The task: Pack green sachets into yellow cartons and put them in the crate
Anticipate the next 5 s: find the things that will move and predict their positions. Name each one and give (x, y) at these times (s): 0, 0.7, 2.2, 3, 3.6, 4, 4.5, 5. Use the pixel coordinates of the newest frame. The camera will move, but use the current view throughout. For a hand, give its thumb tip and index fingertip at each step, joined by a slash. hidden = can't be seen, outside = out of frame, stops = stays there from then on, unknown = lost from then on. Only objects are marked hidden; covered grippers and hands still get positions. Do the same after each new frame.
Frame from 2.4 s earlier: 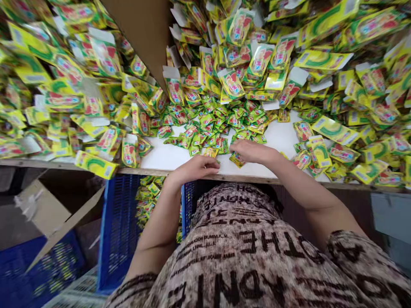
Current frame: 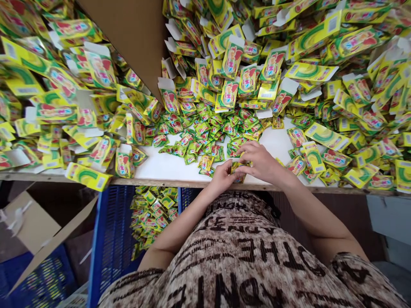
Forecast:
yellow carton: (229, 92) (229, 92) (229, 92) (229, 92) (229, 92) (229, 92) (230, 91) (243, 146)
bunch of green sachets: hidden hidden hidden (264, 150) (246, 158) (245, 160) (242, 175) (270, 148)
left hand: (245, 174)/(240, 170) (242, 175)/(242, 172) (240, 171)/(243, 164) (178, 213)/(178, 212) (230, 158)/(231, 157) (219, 127)/(219, 126) (230, 98)/(222, 89) (239, 148)/(237, 144)
right hand: (238, 166)/(239, 168) (237, 178)/(234, 175) (244, 171)/(242, 166) (263, 152)/(265, 148) (248, 157)/(248, 150) (245, 157)/(244, 154) (243, 175)/(239, 170) (262, 153)/(266, 148)

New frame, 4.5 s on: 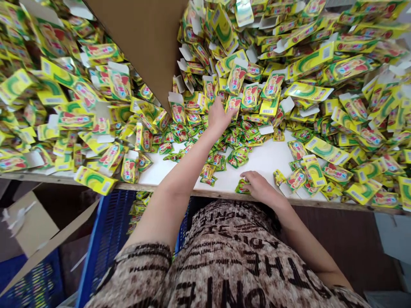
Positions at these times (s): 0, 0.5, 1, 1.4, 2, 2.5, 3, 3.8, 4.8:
yellow carton: (234, 106) (244, 157) (239, 183) (239, 185) (239, 184) (241, 185) (238, 184) (238, 185) (239, 188)
bunch of green sachets: (243, 186) (270, 161) (247, 170) (242, 174) hidden hidden hidden hidden hidden
left hand: (234, 112)/(227, 104) (240, 159)/(239, 155) (242, 183)/(238, 180) (246, 184)/(243, 182) (247, 185)/(246, 182) (239, 179)/(245, 178) (238, 177)/(239, 173) (240, 180)/(243, 174) (240, 187)/(244, 180)
right hand: (244, 185)/(240, 180) (263, 165)/(266, 160) (249, 171)/(244, 167) (246, 177)/(240, 174) (244, 181)/(241, 184) (250, 180)/(247, 175) (246, 178)/(243, 173) (243, 181)/(242, 176) (247, 185)/(244, 182)

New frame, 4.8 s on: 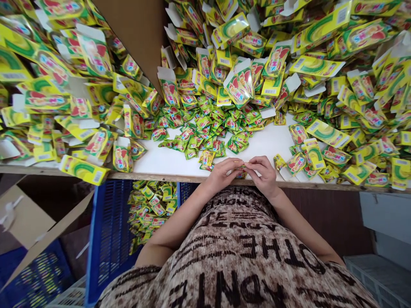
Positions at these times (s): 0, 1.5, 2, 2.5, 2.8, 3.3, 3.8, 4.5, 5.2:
yellow carton: (235, 90) (235, 90) (235, 90) (235, 90) (240, 91) (246, 145) (244, 167) stops
bunch of green sachets: hidden (219, 159) (225, 153) (232, 150) (242, 163) (273, 139) (248, 157) hidden hidden
left hand: (241, 172)/(246, 165) (216, 164)/(214, 159) (221, 156)/(218, 149) (230, 153)/(225, 146) (239, 93)/(228, 88) (250, 146)/(244, 141) (251, 167)/(247, 161) (249, 167)/(246, 163) (242, 160)/(242, 153)
right hand: (248, 170)/(245, 166) (221, 159)/(224, 153) (227, 153)/(231, 150) (231, 156)/(235, 155) (240, 164)/(245, 167) (266, 146)/(267, 146) (253, 159)/(251, 163) (241, 170)/(242, 170) (247, 159)/(243, 155)

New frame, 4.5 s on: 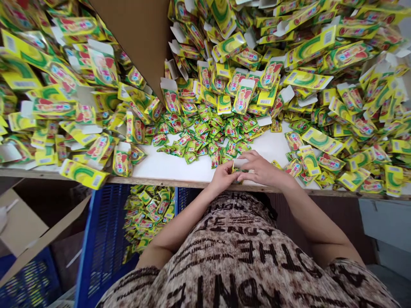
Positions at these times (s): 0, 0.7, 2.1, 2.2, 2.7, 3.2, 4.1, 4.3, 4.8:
yellow carton: (237, 173) (237, 173) (240, 177) (239, 177) (176, 208) hidden hidden hidden hidden
yellow carton: (223, 104) (223, 104) (223, 104) (223, 104) (223, 104) (223, 104) (223, 104) (225, 106) (241, 145)
bunch of green sachets: hidden hidden (274, 167) (270, 167) (246, 146) (238, 158) (246, 183) (248, 180) (269, 157)
left hand: (246, 173)/(243, 169) (238, 166)/(238, 159) (241, 177)/(246, 169) (242, 177)/(246, 169) (182, 203)/(185, 195) (142, 185)/(141, 184) (217, 107)/(224, 100) (219, 109)/(229, 100) (235, 138)/(235, 125)
right hand: (238, 176)/(239, 176) (243, 165)/(239, 161) (269, 168)/(272, 165) (271, 169)/(271, 167) (239, 145)/(247, 145) (235, 157)/(241, 155) (247, 181)/(247, 183) (247, 184)/(246, 182) (262, 160)/(264, 156)

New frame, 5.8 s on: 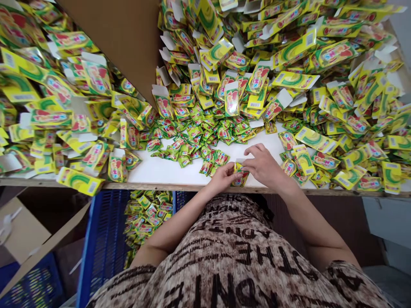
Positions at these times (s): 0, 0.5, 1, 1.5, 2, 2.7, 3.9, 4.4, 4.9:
bunch of green sachets: hidden hidden hidden hidden hidden hidden (218, 169) (224, 172) (228, 166)
right hand: (243, 167)/(243, 170) (245, 169)/(244, 167) (242, 165)/(241, 163) (244, 169)/(243, 167) (245, 167)/(244, 166) (256, 141)/(256, 140) (215, 170)/(218, 164) (223, 171)/(224, 167) (227, 169)/(229, 164)

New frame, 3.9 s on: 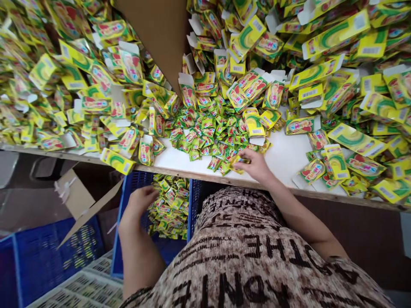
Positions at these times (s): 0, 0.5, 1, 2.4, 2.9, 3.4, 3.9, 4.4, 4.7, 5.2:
yellow carton: (254, 125) (254, 125) (254, 125) (247, 153) (243, 167) (239, 168) (239, 169) stops
bunch of green sachets: (238, 163) (242, 166) (248, 161) (269, 142) (249, 157) (236, 159) hidden hidden hidden hidden
right hand: (235, 163)/(238, 157) (242, 165)/(244, 161) (246, 164)/(249, 158) (264, 148)/(266, 143) (247, 159)/(244, 156) (241, 159)/(238, 157) (234, 170)/(234, 170) (246, 164)/(245, 161) (244, 161)/(240, 158) (241, 164)/(241, 161)

